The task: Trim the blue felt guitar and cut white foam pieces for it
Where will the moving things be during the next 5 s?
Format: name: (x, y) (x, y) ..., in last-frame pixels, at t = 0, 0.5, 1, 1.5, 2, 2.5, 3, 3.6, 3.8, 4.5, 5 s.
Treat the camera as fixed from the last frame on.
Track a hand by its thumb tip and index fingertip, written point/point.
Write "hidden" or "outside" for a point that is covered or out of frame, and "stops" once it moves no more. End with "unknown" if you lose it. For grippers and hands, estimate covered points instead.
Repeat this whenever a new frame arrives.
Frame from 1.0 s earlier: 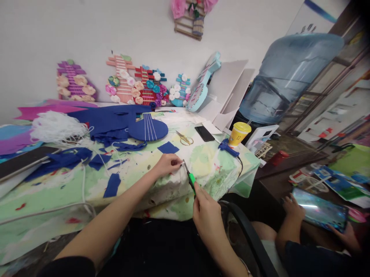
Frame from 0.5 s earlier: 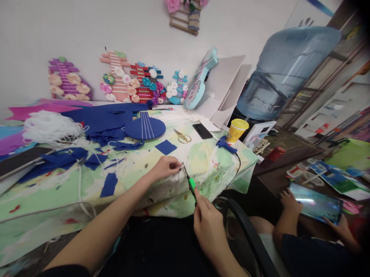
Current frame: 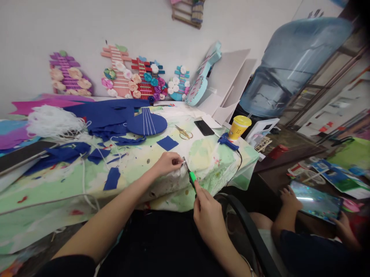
green utility knife: (193, 178) (194, 183) (206, 166) (199, 152) (202, 156) (202, 156) (202, 156) (194, 150) (191, 148) (201, 130) (206, 136)
small white foam strip: (182, 161) (182, 163) (175, 152) (173, 150) (170, 139) (168, 138) (166, 137) hidden hidden hidden hidden
white foam sheet: (212, 122) (212, 122) (212, 122) (212, 122) (212, 122) (208, 119) (194, 125) (176, 142) (174, 141) stops
left hand: (182, 163)/(183, 164) (182, 164)/(183, 164) (178, 156)/(177, 150) (176, 151)/(176, 148) (170, 139)/(172, 138) (168, 138)/(168, 136) (166, 133)/(166, 131) (164, 134)/(163, 136) (163, 134)/(160, 137) (163, 132)/(161, 132) (163, 133)/(162, 133)
right hand: (200, 199)/(194, 180) (200, 204)/(195, 185) (213, 180)/(208, 166) (212, 160)/(201, 155) (206, 125)/(204, 124) (212, 118)/(212, 115) (198, 123)/(195, 123) (181, 142)/(178, 138) (191, 149)/(190, 143) (201, 133)/(204, 133) (174, 132)/(172, 128)

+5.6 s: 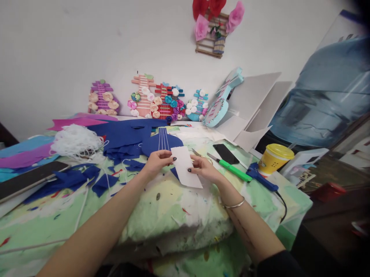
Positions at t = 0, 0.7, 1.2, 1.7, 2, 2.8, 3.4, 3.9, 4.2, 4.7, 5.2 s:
green utility knife: (231, 169) (231, 169) (231, 169) (231, 169) (231, 169) (231, 169) (228, 165) (223, 173) (219, 178) stops
small white foam strip: hidden hidden hidden (160, 162) (164, 162) (171, 162) (173, 164) (176, 167) (177, 169) stops
white foam sheet: (186, 167) (188, 158) (187, 158) (196, 153) (186, 158) (188, 168) (190, 168) (193, 172) (195, 174) stops
left hand: (176, 159)/(174, 155) (175, 157)/(174, 155) (172, 153)/(171, 151) (168, 149)/(165, 154) (180, 158)/(177, 161) (180, 166)/(177, 166) (182, 169)/(179, 170) (185, 172)/(186, 167) (186, 175)/(187, 170) stops
right hand: (188, 169)/(184, 158) (193, 160)/(190, 159) (194, 159)/(193, 158) (194, 160)/(196, 157) (189, 163)/(188, 157) (200, 162)/(198, 159) (231, 173)/(233, 169) (230, 189)/(224, 169) (227, 198)/(220, 176) (226, 207)/(218, 178) (228, 207)/(220, 178)

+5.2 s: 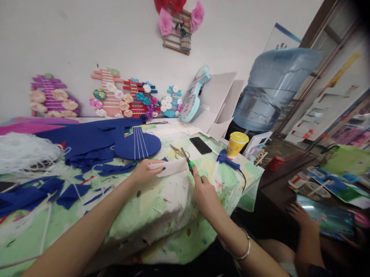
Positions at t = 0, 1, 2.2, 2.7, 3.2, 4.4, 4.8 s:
green utility knife: (192, 166) (193, 169) (202, 185) (204, 184) (204, 182) (206, 194) (206, 196)
white foam sheet: (172, 167) (173, 167) (177, 178) (190, 187) stops
left hand: (164, 168)/(166, 165) (164, 168)/(166, 164) (168, 168)/(167, 158) (190, 173)/(183, 174) stops
right hand: (203, 189)/(194, 166) (203, 191)/(195, 169) (209, 210)/(203, 187) (209, 209)/(203, 185) (208, 206)/(202, 182) (216, 222)/(204, 194) (216, 225)/(205, 197)

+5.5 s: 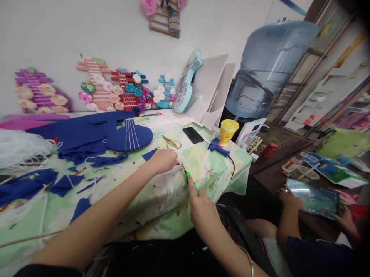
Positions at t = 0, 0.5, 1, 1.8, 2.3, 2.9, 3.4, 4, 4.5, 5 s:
green utility knife: (189, 178) (188, 182) (185, 191) (185, 192) (191, 182) (199, 165) (190, 156) (179, 139) (172, 146) (165, 159)
white foam sheet: (169, 172) (169, 172) (169, 172) (169, 172) (153, 179) (147, 165) (146, 159) (158, 156) (157, 164) (146, 183)
left hand: (178, 161)/(172, 162) (175, 164)/(168, 165) (171, 171)/(163, 173) (171, 170)/(163, 172) (166, 165)/(156, 169) (154, 154)/(149, 158) (147, 153)/(142, 159) (154, 148)/(153, 150) (158, 149)/(159, 153) (161, 167)/(161, 176)
right hand: (200, 201)/(190, 178) (202, 209)/(189, 183) (200, 222)/(184, 192) (201, 224)/(185, 194) (202, 194)/(190, 178) (199, 180)/(198, 172) (195, 166)/(197, 169) (177, 153)/(180, 153) (166, 164)/(173, 162) (162, 174)/(164, 172)

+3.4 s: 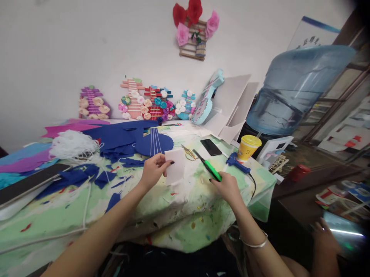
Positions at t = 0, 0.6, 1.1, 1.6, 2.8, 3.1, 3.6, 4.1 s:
green utility knife: (209, 168) (201, 151) (196, 156) (189, 168) (205, 191) (204, 190) stops
white foam sheet: (175, 166) (184, 165) (183, 172) (172, 188) (180, 184) stops
left hand: (172, 161)/(167, 165) (179, 157)/(177, 159) (183, 158)/(182, 162) (185, 176)/(183, 183) (188, 180)/(182, 182) stops
right hand: (213, 179)/(215, 182) (199, 164)/(201, 164) (190, 173)/(196, 172) (186, 182)/(188, 180) (209, 210)/(209, 187) (207, 209)/(208, 188) (206, 206)/(206, 185) (206, 210)/(207, 188)

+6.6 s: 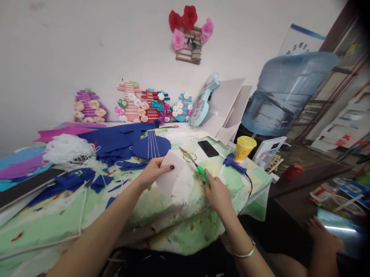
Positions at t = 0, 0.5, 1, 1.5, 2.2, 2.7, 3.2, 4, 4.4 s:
small white foam strip: hidden hidden hidden hidden (173, 169) (178, 170) (186, 174) (193, 180) (194, 181)
white foam sheet: (170, 173) (178, 185) (178, 182) (188, 188) (188, 192) (188, 192) (191, 197) (196, 205) (196, 205)
left hand: (175, 166)/(174, 166) (183, 185)/(184, 182) (184, 171)/(183, 169) (162, 170)/(162, 154) (181, 174)/(179, 170) (181, 173)/(181, 167) (185, 178)/(183, 171) (189, 186)/(188, 178) (188, 186)/(188, 177)
right hand: (207, 183)/(206, 170) (192, 177)/(188, 175) (196, 175)/(193, 165) (195, 182)/(193, 171) (194, 186)/(188, 177) (195, 185)/(191, 178) (191, 183)/(192, 181) (195, 180)/(195, 178) (195, 181)/(196, 179)

